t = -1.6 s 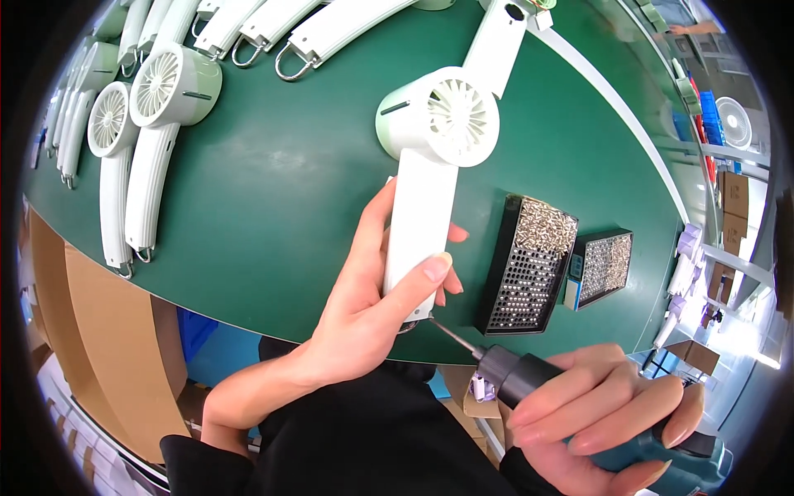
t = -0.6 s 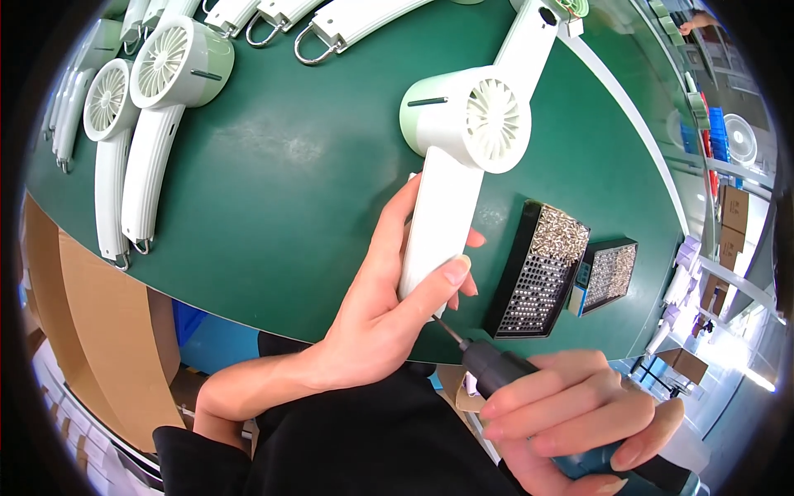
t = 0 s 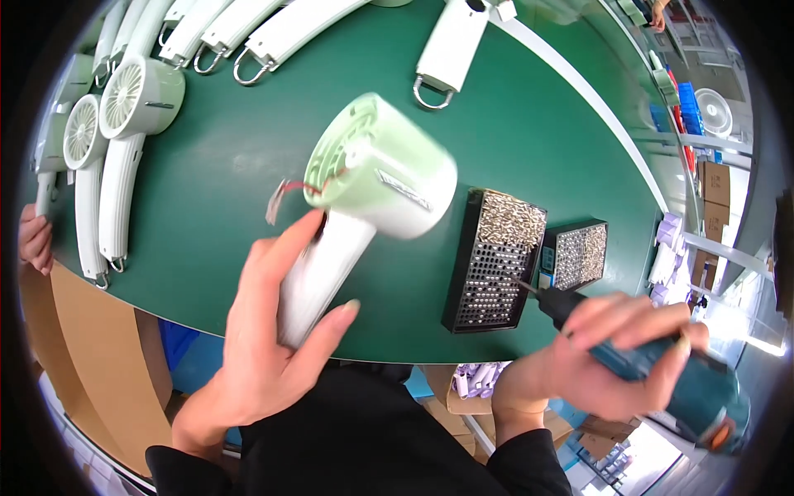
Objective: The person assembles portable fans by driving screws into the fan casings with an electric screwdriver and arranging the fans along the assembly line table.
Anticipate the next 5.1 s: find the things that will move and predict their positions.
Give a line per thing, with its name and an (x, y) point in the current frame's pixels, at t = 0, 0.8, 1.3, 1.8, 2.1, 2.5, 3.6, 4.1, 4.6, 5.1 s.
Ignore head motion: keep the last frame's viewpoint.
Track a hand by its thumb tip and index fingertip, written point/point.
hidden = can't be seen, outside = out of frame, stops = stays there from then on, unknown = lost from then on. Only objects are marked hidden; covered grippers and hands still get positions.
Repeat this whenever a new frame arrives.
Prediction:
teal electric screwdriver: (639, 360) (642, 367) (613, 412) (616, 379) (606, 380) (620, 378) (605, 430) (558, 455) (608, 398) (618, 385)
white and green handheld fan: (347, 226) (384, 298) (388, 304) (394, 307) (385, 303) (385, 300) stops
left hand: (341, 309)/(316, 220) (337, 354)/(396, 320) (346, 360)/(405, 326) (343, 361)/(404, 332) (346, 354)/(408, 321) (342, 353)/(404, 321) stops
right hand: (684, 369)/(688, 333) (695, 388)/(702, 347) (645, 476)/(687, 404) (660, 395)/(666, 333) (641, 400)/(661, 331) (656, 375)/(662, 341) (654, 478)/(673, 414) (544, 491)/(594, 423) (637, 408)/(654, 366) (645, 381)/(652, 349)

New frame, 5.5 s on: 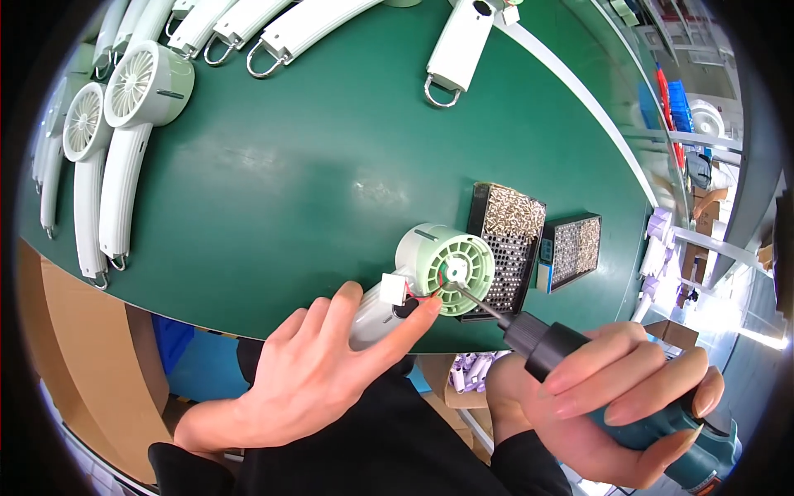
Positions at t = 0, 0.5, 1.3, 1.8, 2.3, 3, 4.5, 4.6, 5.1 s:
teal electric screwdriver: (620, 403) (616, 398) (610, 389) (617, 388) (619, 383) (621, 385) (674, 368) (690, 321) (664, 296)
white and green handheld fan: (403, 289) (402, 290) (405, 287) (408, 284) (410, 285) (411, 285) (410, 287) (399, 277) (543, 49)
left hand: (358, 342)/(423, 304) (360, 345)/(424, 301) (361, 343)/(428, 297) (377, 332)/(432, 281) (361, 314)/(416, 268) (364, 312)/(422, 268) (371, 332)/(355, 298) (369, 320)/(345, 294) (541, 87)/(515, 52)
right hand: (678, 469)/(703, 399) (675, 460)/(705, 382) (668, 448)/(702, 358) (674, 433)/(700, 354) (674, 432)/(699, 354) (680, 425)/(704, 346) (722, 385)/(735, 340) (726, 329)/(726, 297) (688, 287)/(680, 275)

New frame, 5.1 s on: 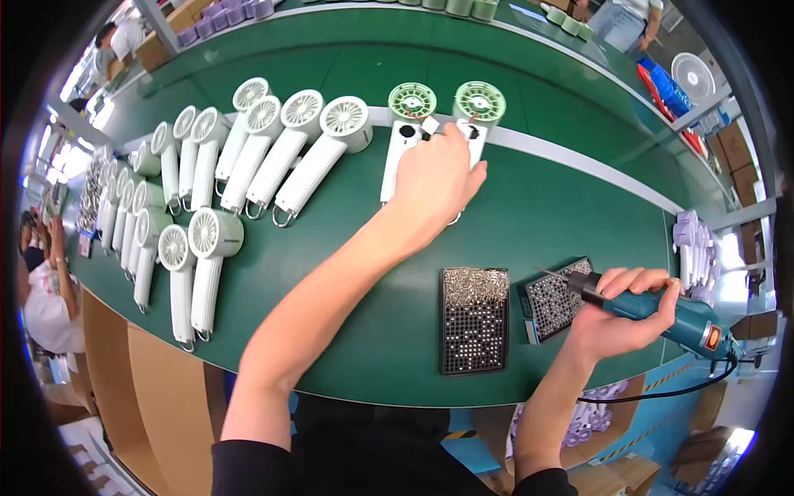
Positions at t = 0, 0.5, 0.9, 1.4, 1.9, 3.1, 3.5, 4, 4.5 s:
teal electric screwdriver: (651, 310) (637, 311) (597, 340) (564, 330) (558, 340) (409, 415) (534, 353) (505, 354) (523, 352)
white and green handheld fan: (469, 136) (446, 131) (442, 160) stops
white and green handheld fan: (208, 267) (208, 267) (208, 267) (228, 283) (316, 305) (385, 284) (359, 302) (353, 329) (357, 333)
left hand: (479, 169)/(447, 152) (484, 172)/(443, 149) (213, 261)/(207, 256) (242, 299)/(225, 290) (339, 355)/(320, 308) (397, 334)/(371, 284) (346, 345)/(328, 294) (326, 364)/(334, 322) (334, 370)/(356, 335)
right hand: (679, 288)/(664, 280) (675, 297)/(658, 285) (631, 326)/(626, 296) (566, 313)/(582, 288) (587, 316)/(586, 292) (396, 465)/(425, 421) (547, 332)/(560, 307) (504, 339)/(523, 315) (516, 324)/(537, 315)

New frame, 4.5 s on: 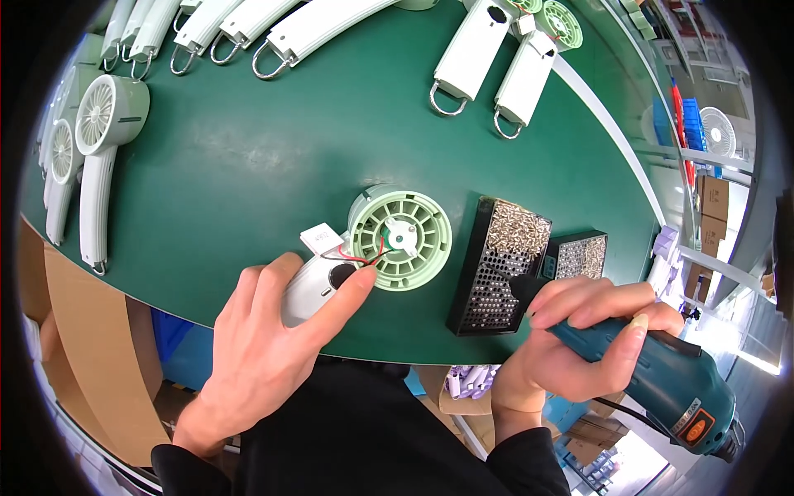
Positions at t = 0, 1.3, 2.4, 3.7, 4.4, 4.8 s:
teal electric screwdriver: (633, 360) (632, 420) (632, 369) (615, 417) (622, 431) (611, 435)
white and green handheld fan: (350, 263) (396, 298) (383, 289) (391, 289) stops
left hand: (308, 313)/(358, 271) (341, 346)/(409, 310) (335, 338)/(407, 300) stops
right hand: (651, 334)/(642, 316) (672, 455)/(700, 386) (656, 361)/(660, 326) (671, 457)/(692, 394) (670, 472)/(698, 404) (652, 461)/(676, 398)

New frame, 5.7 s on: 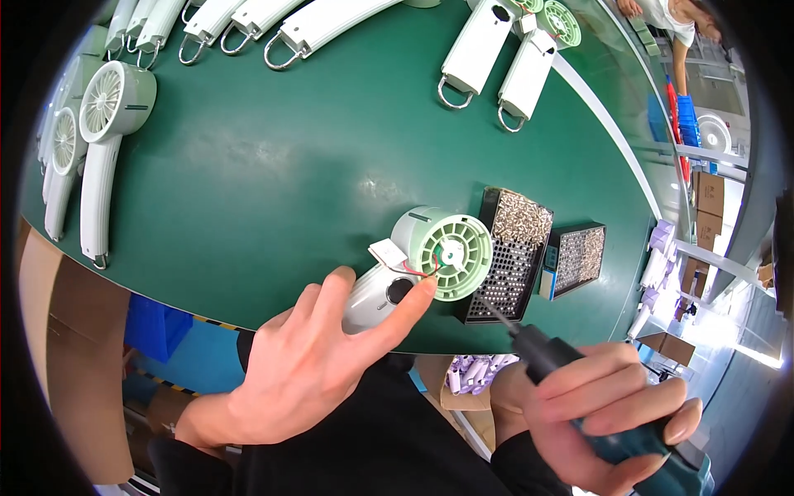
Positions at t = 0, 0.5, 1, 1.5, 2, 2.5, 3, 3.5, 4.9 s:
teal electric screwdriver: (608, 422) (624, 358) (625, 360) (621, 370) (621, 370) (636, 390) (623, 416) (617, 428) (650, 351)
white and green handheld fan: (532, 64) (532, 64) (532, 64) (532, 64) (532, 64) (532, 64) (532, 64) (532, 64) (557, 74)
white and green handheld fan: (401, 275) (398, 275) (400, 274) (398, 275) (397, 273) (388, 285) (396, 291) (394, 288) (533, 60)
left hand: (352, 330)/(423, 285) (351, 326)/(424, 280) (354, 326)/(425, 280) (351, 328)/(424, 281) (353, 326)/(424, 280) (343, 335)/(413, 290) (352, 339)/(414, 299) (351, 337)/(416, 290) (558, 115)/(568, 63)
right hand: (637, 482)/(678, 418) (638, 345)/(646, 309) (636, 352)/(641, 321) (634, 357)/(638, 325) (631, 359)/(637, 326) (676, 400)/(684, 360) (688, 472)/(731, 376) (543, 408)/(616, 336) (656, 338)/(663, 312)

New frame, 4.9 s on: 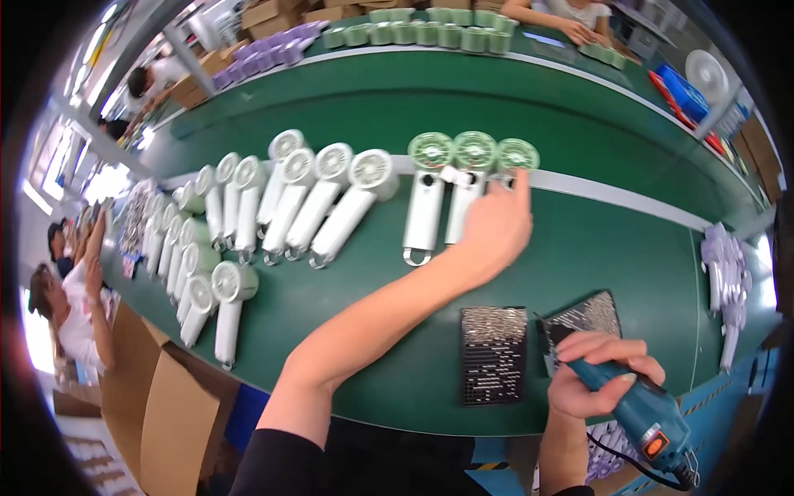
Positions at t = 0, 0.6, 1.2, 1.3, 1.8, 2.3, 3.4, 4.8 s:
teal electric screwdriver: (627, 397) (614, 373) (571, 365) (572, 367) (534, 394) (521, 433) (377, 431) (543, 414)
white and green handheld fan: (506, 188) (514, 206) stops
white and green handheld fan: (196, 312) (196, 312) (206, 305) (210, 309) (221, 332) (381, 327) (391, 322) (397, 361)
left hand: (527, 219)/(512, 173) (201, 297)/(190, 290) (215, 327)/(203, 313) (220, 328)/(208, 315) (219, 344)/(232, 326) (383, 359)/(380, 324) (387, 354)/(389, 318) (375, 394)/(388, 363)
right hand: (628, 382)/(636, 351) (651, 371)/(642, 344) (586, 340)/(589, 320) (578, 349)/(588, 327) (523, 385)/(557, 360) (545, 459)/(555, 412) (373, 467)/(395, 431) (542, 402)/(562, 381)

